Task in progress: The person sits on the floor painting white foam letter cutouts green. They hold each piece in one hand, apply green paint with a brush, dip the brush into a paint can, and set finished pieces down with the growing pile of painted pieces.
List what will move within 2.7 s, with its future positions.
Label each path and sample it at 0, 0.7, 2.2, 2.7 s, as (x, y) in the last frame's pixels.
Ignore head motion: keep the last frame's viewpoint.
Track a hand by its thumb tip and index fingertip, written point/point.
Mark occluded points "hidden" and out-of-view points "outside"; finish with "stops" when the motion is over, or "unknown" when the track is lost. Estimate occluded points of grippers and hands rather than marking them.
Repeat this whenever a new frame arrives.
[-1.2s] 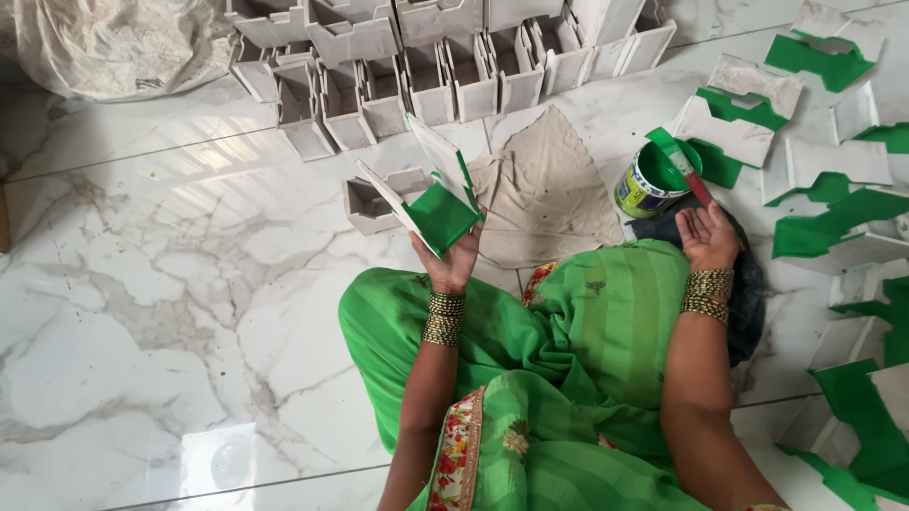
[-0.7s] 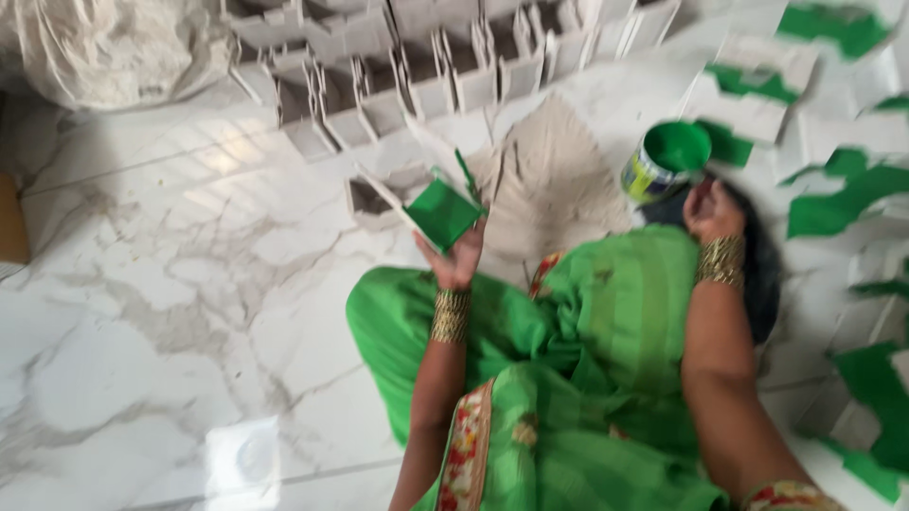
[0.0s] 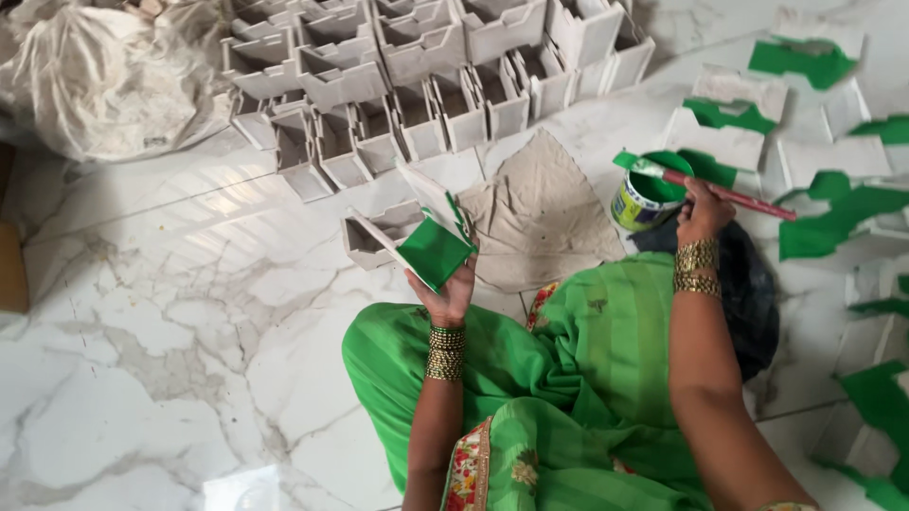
white and green foam holder: (423, 234) (418, 237) (506, 221) (492, 240)
red-handled paintbrush: (700, 185) (685, 193) (655, 196) (655, 196)
left hand: (403, 270)/(428, 233) (397, 272)/(423, 230) (475, 217)/(482, 227) (468, 238)/(438, 238)
right hand: (690, 170)/(701, 175) (731, 177)/(716, 177) (538, 213)/(523, 210) (532, 209)/(522, 212)

